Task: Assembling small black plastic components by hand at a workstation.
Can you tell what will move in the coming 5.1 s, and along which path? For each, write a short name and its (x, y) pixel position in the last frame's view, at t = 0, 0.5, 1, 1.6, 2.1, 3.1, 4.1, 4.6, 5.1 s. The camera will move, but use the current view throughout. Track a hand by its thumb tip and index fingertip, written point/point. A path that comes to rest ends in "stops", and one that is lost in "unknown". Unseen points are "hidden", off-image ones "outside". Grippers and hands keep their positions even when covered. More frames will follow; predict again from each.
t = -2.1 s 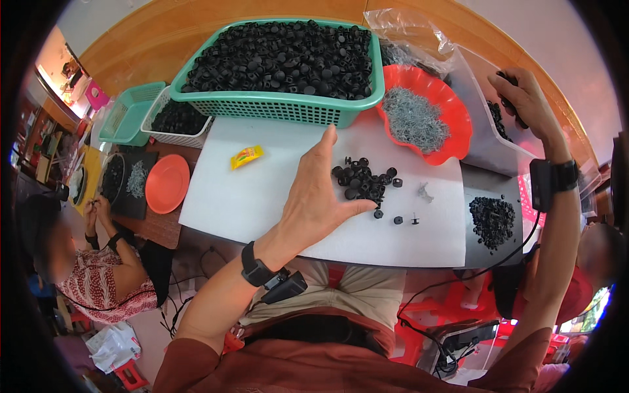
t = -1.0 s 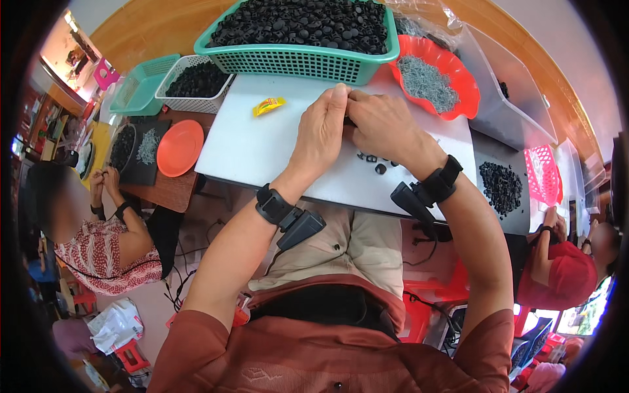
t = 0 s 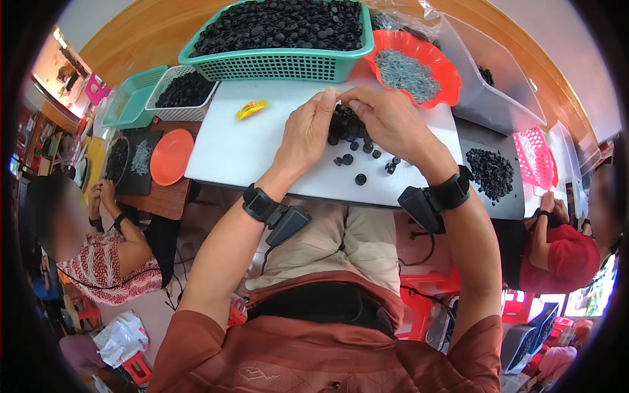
black plastic cap with insert: hidden hidden hidden hidden (374, 165) (374, 165) (374, 164) (377, 166) (388, 169)
left hand: (329, 90)/(338, 99) (341, 96)/(337, 106) (343, 98)/(337, 107) (342, 99)/(339, 106) (348, 99)/(341, 102) (345, 102)/(338, 106) (350, 109)/(341, 104) stops
right hand: (359, 104)/(346, 100) (394, 171)/(396, 158) (377, 165)/(381, 158) (348, 183)/(355, 180) (362, 241)/(361, 234) (345, 249)/(342, 244) (374, 170)/(376, 161) (375, 173)/(376, 162) (377, 177)/(388, 162)

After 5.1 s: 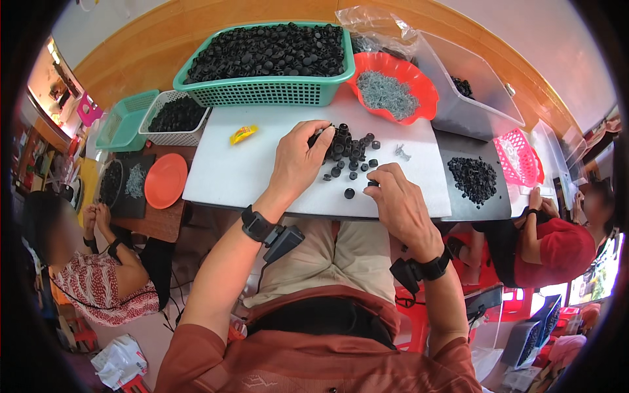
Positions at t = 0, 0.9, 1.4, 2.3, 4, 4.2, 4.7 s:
black plastic cap with insert: (374, 184) (367, 203) (367, 211) hidden hidden hidden hidden
black disc with metal pin: (396, 175) (396, 175) (396, 175) (396, 175) (389, 174) (391, 174) (396, 192)
left hand: (333, 131)/(325, 126) (359, 195)/(365, 185) (361, 204)/(366, 191) (270, 77)/(263, 68) (302, 169)/(300, 161) (305, 170)/(302, 161) (357, 202)/(352, 184)
right hand: (364, 191)/(373, 177) (349, 216)/(363, 188) (357, 215)/(361, 198) (386, 223)/(391, 211) (389, 181)/(390, 171) (392, 180)/(395, 174) (393, 199)/(398, 186)

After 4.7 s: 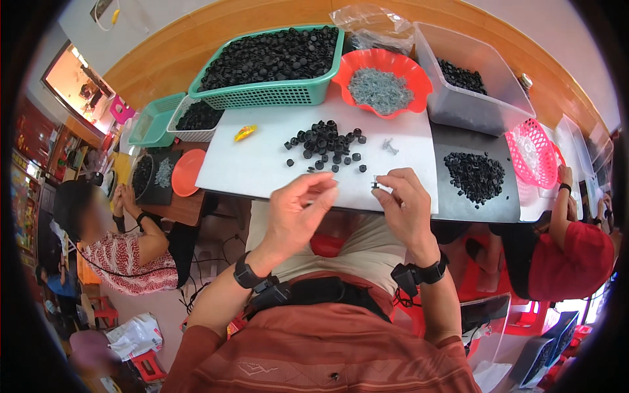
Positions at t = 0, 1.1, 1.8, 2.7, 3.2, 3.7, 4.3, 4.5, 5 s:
black disc with metal pin: (375, 185) (358, 198) (372, 198) (373, 202) (369, 200) (355, 200) (346, 201) stops
round black plastic cap: hidden hidden (330, 186) (334, 190) (335, 192) (336, 191) (340, 198) (341, 199) (344, 201)
left hand: (332, 192)/(330, 176) (346, 193)/(354, 187) (332, 193)/(331, 179) (336, 197)/(337, 183) (336, 201)/(340, 185) (326, 190)/(338, 181) (329, 196)/(341, 186) (330, 199)/(341, 189) (333, 201)/(342, 193)
right hand: (375, 192)/(379, 180) (355, 204)/(363, 190) (367, 203)/(378, 191) (369, 209)/(376, 198) (366, 206)/(371, 198) (351, 206)/(360, 193) (343, 206)/(347, 193) stops

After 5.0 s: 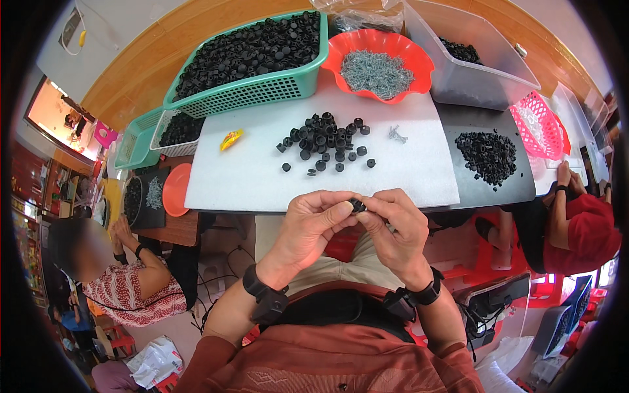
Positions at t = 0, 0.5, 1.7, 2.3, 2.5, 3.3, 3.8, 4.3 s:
round black plastic cap: (355, 205) (357, 209) (368, 212) (365, 216) (364, 216) hidden hidden hidden
left hand: (343, 206)/(351, 195) (348, 212)/(356, 201) (361, 217)/(367, 207) (355, 222)/(360, 209) (355, 223)/(357, 209) (362, 222)/(360, 205) (361, 219)/(361, 202) (362, 214)/(368, 203)
right hand: (357, 215)/(361, 199) (362, 216)/(367, 206) (361, 219)/(371, 210) (360, 225)/(365, 203) (361, 227)/(363, 205) (362, 227)/(364, 209) (363, 224)/(361, 208) (395, 185)/(395, 172)

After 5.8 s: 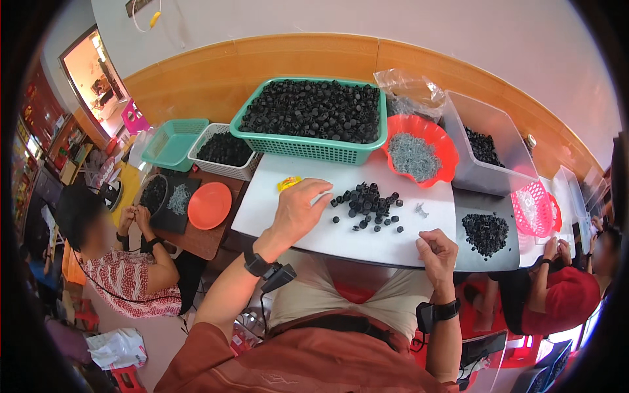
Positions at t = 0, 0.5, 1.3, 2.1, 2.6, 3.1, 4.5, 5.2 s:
thin metal pin: hidden hidden hidden hidden hidden (421, 212) (426, 215) (423, 244)
left hand: (329, 196)/(328, 186) (332, 215)/(333, 205) (333, 224)/(336, 215) (335, 225)/(336, 216) (333, 224)/(333, 214) (335, 222)/(334, 213) (356, 230)/(359, 218) (424, 245)/(423, 240)
right hand: (417, 241)/(417, 238) (417, 239)/(418, 236) (414, 240)/(416, 235) (413, 238)/(415, 233) (427, 217)/(427, 208) (425, 217)/(424, 209) (430, 219)/(434, 213) (426, 249)/(431, 240)

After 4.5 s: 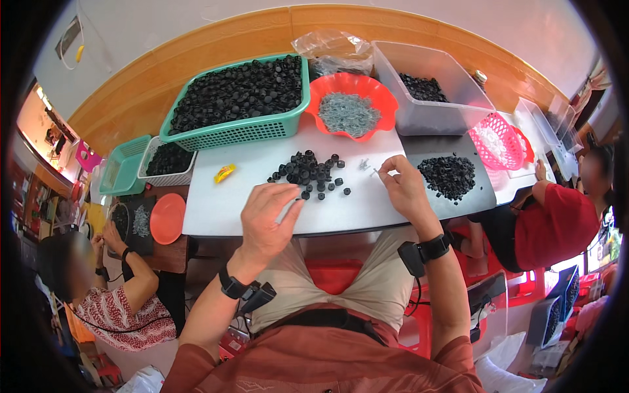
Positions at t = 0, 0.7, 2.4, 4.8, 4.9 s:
small black plastic piece: hidden hidden (329, 176) (299, 202) (299, 202)
thin metal pin: (376, 172) (374, 203) (399, 220) hidden hidden
left hand: (298, 204)/(296, 191) (374, 203)/(373, 199) (319, 183)/(323, 173) (340, 240)/(349, 228) (339, 240)/(350, 228)
right hand: (382, 176)/(384, 168) (380, 207)/(383, 196) (402, 224)/(402, 222) (352, 239)/(354, 237) (352, 238)/(355, 238)

